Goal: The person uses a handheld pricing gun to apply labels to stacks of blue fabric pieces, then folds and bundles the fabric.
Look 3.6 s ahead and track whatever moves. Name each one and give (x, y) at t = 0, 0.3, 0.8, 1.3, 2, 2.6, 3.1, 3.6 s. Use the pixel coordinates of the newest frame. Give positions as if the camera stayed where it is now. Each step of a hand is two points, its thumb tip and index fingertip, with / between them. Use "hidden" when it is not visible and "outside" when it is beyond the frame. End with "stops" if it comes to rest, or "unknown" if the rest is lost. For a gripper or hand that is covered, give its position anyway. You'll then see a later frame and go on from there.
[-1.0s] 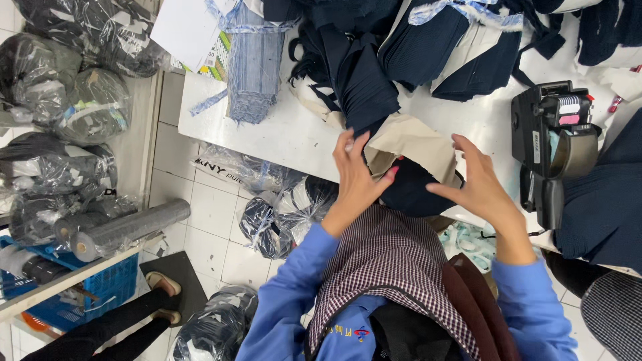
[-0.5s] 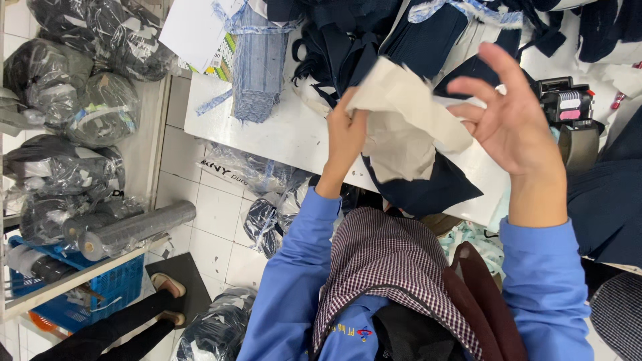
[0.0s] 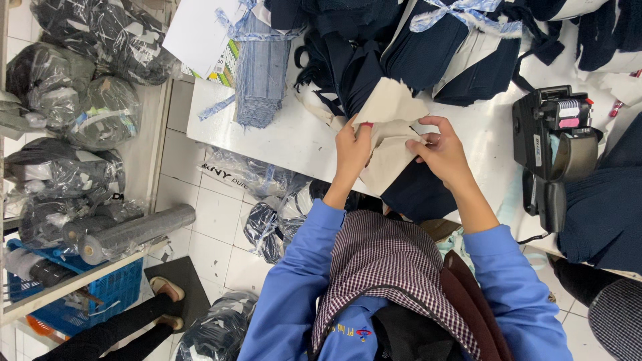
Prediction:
beige pattern paper: (389, 132) (388, 133) (390, 136) (406, 153) (378, 128) (390, 129) (387, 131) (425, 154)
stack of navy fabric pieces: (416, 191) (416, 191) (416, 191) (416, 191) (424, 160) (434, 162) (429, 157) (374, 118)
left hand: (363, 126)/(361, 116) (361, 116)/(361, 122) (386, 154)/(380, 150) (411, 168)/(422, 138) (406, 161)/(416, 139) (404, 160)/(419, 144) (388, 124)/(388, 141) (397, 155)/(373, 139)
right hand: (407, 144)/(424, 120) (426, 150)/(409, 152) (433, 144)/(414, 150) (462, 197)/(467, 201) (397, 169)/(444, 165) (413, 172)/(444, 169) (424, 172)/(441, 160) (421, 171)/(430, 170)

